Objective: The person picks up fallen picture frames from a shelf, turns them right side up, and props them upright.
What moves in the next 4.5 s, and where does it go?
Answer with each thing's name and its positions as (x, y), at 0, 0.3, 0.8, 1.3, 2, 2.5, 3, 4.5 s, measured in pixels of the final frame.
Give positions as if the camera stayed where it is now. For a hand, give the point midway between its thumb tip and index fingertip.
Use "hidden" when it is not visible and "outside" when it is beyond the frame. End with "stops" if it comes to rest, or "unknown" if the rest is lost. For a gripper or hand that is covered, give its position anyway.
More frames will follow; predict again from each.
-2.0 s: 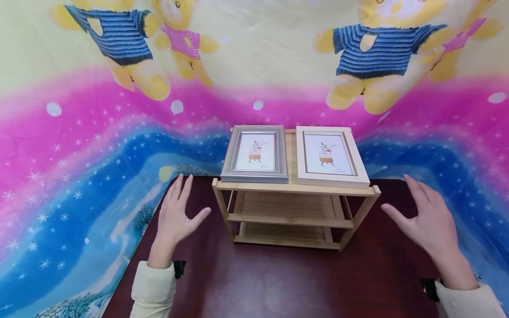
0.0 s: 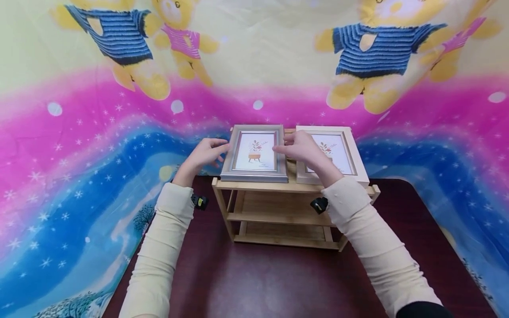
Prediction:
silver-gray picture frame: (256, 152) (256, 152) (256, 149) (256, 145) (256, 140) (257, 133) (257, 131) (254, 127)
left hand: (231, 143) (233, 146) (232, 144) (231, 141) (228, 137) (228, 133) (227, 132) (224, 138)
right hand: (281, 143) (290, 154) (285, 152) (286, 144) (287, 140) (290, 136) (291, 134) (291, 100)

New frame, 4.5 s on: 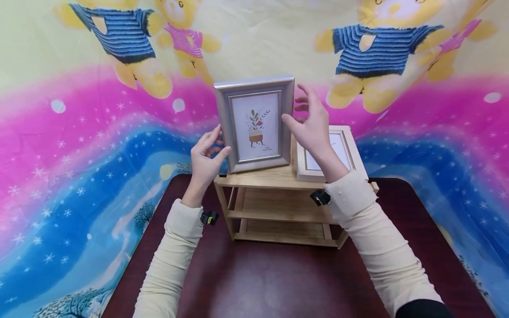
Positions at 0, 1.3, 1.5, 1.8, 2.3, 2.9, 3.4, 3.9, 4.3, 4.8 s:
silver-gray picture frame: (256, 125) (258, 125) (257, 125) (257, 125) (257, 125) (263, 125) stops
left hand: (226, 136) (236, 142) (229, 140) (233, 140) (238, 135) (252, 137) (259, 140) (267, 141) (258, 143) (256, 145)
right hand: (293, 99) (269, 94) (269, 92) (269, 89) (269, 85) (272, 84) (268, 91) (266, 97) (263, 100) (261, 101)

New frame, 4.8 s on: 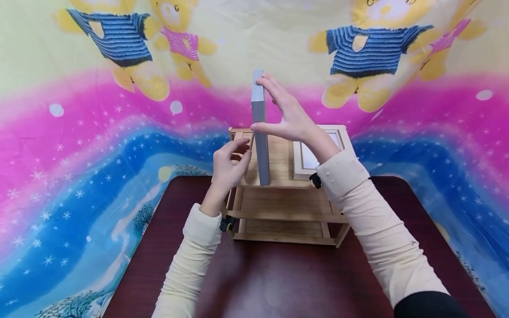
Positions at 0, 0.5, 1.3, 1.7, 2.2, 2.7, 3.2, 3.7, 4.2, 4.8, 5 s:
silver-gray picture frame: (260, 127) (254, 129) (253, 131) (251, 132) (250, 132) (250, 130) stops
left hand: (252, 145) (235, 145) (236, 147) (244, 152) (252, 150) (250, 151) (250, 151) (248, 151) (243, 149) (240, 149) (239, 147)
right hand: (256, 102) (243, 104) (237, 108) (235, 107) (232, 106) (241, 85) (245, 77) (252, 76) (257, 75) (265, 76) (269, 78)

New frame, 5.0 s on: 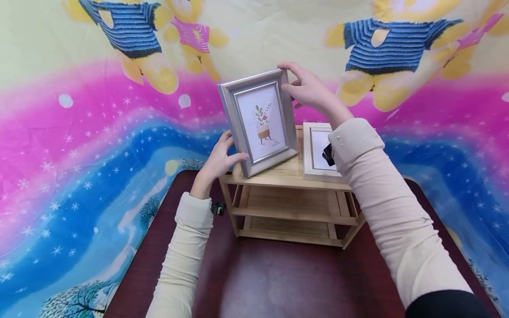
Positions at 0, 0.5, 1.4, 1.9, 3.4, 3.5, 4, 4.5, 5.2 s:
left hand: (249, 145) (245, 140) (235, 133) (232, 133) (222, 146) (227, 151) (278, 166) (328, 163) (331, 155)
right hand: (282, 73) (287, 76) (293, 82) (295, 87) (316, 112) (325, 120) (366, 140) (376, 133) (366, 132)

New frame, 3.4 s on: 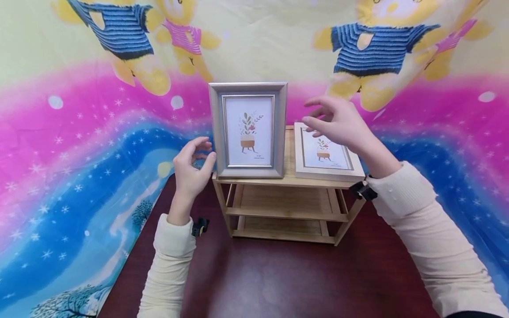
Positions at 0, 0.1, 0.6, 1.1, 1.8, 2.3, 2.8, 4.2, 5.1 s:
cream wooden picture frame: (326, 149) (326, 149) (326, 149) (326, 149) (326, 149) (327, 150) (329, 147) (334, 132) (344, 130)
left hand: (215, 145) (220, 151) (270, 164) (318, 161) (320, 153) (320, 156) (321, 156) (319, 156) (310, 147)
right hand: (305, 111) (314, 120) (353, 138) (362, 132) (353, 132) (349, 137) (354, 130) (369, 108) (382, 105)

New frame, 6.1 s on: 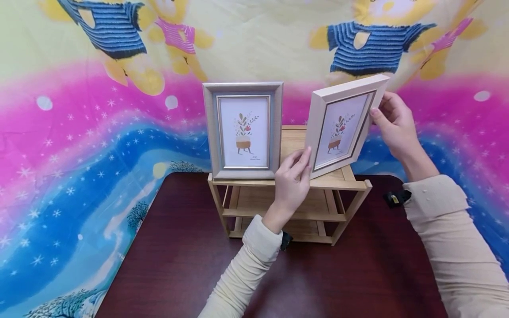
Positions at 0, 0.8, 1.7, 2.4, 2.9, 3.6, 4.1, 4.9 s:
left hand: (314, 155) (319, 158) (324, 142) (334, 146) (339, 148) (339, 151) (332, 146) (317, 139)
right hand: (375, 99) (365, 95) (373, 79) (364, 78) (360, 87) (353, 105) (355, 106) (345, 107)

